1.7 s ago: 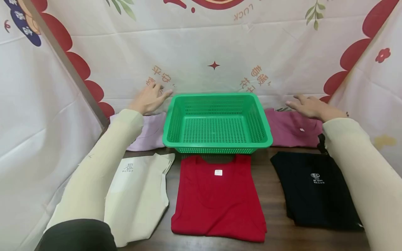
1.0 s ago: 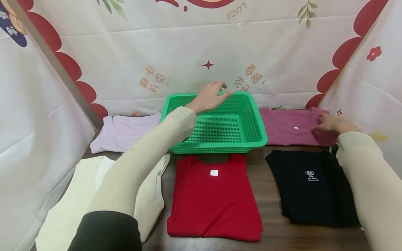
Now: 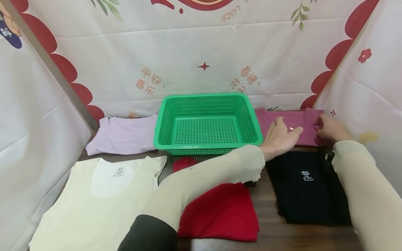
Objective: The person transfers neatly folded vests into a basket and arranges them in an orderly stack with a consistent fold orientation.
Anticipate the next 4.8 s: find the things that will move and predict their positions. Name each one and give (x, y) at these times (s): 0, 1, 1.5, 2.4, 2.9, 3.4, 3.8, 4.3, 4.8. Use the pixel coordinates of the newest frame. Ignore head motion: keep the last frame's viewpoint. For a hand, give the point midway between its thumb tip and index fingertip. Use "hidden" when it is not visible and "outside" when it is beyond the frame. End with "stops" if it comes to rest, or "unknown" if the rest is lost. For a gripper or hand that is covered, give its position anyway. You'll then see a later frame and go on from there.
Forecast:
folded mauve-pink vest: (293, 124) (292, 130) (294, 132) (302, 129) (302, 115) (273, 102) (239, 103) (213, 110) (206, 111)
right hand: (324, 128) (324, 128) (324, 127) (329, 121) (331, 104) (312, 90) (284, 94) (255, 101) (249, 104)

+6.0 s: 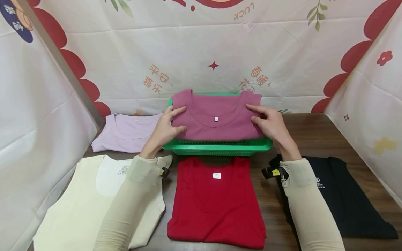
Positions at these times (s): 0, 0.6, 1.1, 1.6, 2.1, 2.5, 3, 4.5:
folded mauve-pink vest: (217, 119) (216, 122) (216, 124) (215, 124) (215, 125) (214, 125) (215, 127) (214, 130)
left hand: (193, 117) (193, 119) (194, 121) (194, 122) (195, 122) (196, 122) (198, 124) (201, 127)
right hand: (255, 111) (254, 113) (253, 116) (252, 117) (251, 119) (249, 120) (249, 121) (247, 124)

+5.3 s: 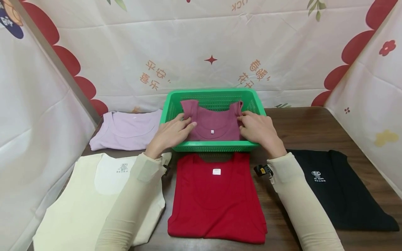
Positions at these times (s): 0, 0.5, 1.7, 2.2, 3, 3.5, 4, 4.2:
left hand: (200, 121) (201, 122) (200, 124) (200, 124) (199, 121) (200, 115) (227, 131) (244, 146)
right hand: (245, 121) (245, 123) (246, 126) (244, 125) (246, 116) (252, 110) (280, 114) (308, 122)

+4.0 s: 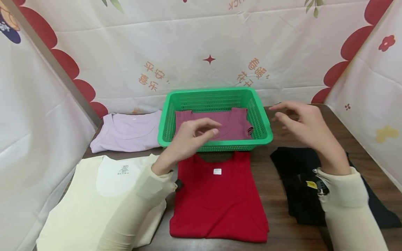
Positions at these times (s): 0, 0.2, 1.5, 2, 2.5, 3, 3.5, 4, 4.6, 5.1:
folded black vest: (314, 189) (314, 189) (332, 185) (332, 186) (325, 170) (325, 171) (329, 163) (334, 150) (311, 134) (284, 131)
left hand: (226, 130) (243, 145) (303, 171) (311, 175) (306, 159) (307, 166) (306, 158) (308, 146) (279, 132) (255, 127)
right hand: (279, 112) (308, 119) (346, 154) (342, 155) (336, 153) (338, 153) (347, 144) (354, 131) (337, 118) (310, 117)

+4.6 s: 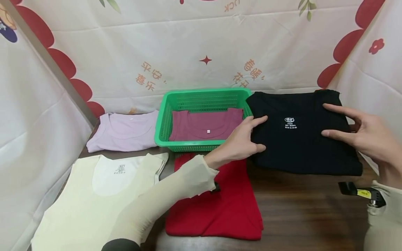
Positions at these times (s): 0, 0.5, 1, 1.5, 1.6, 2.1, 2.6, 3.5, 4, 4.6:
folded black vest: (300, 132) (275, 128) (250, 120) (228, 113) (226, 112) (216, 109) (213, 111) (211, 114) (211, 115) (211, 117)
left hand: (273, 131) (249, 127) (228, 118) (209, 113) (206, 112) (198, 110) (197, 112) (194, 116) stops
right hand: (329, 118) (303, 117) (279, 110) (259, 110) (256, 109) (246, 105) (243, 107) (241, 111) (240, 114) (239, 115)

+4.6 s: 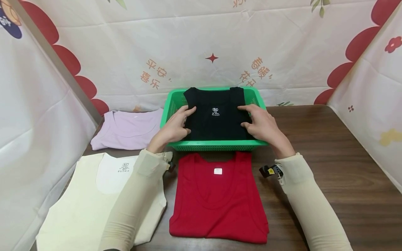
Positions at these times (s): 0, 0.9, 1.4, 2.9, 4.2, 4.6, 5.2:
left hand: (199, 118) (201, 120) (201, 121) (205, 121) (204, 123) stops
right hand: (246, 115) (247, 117) (246, 118) (244, 121) (243, 123) stops

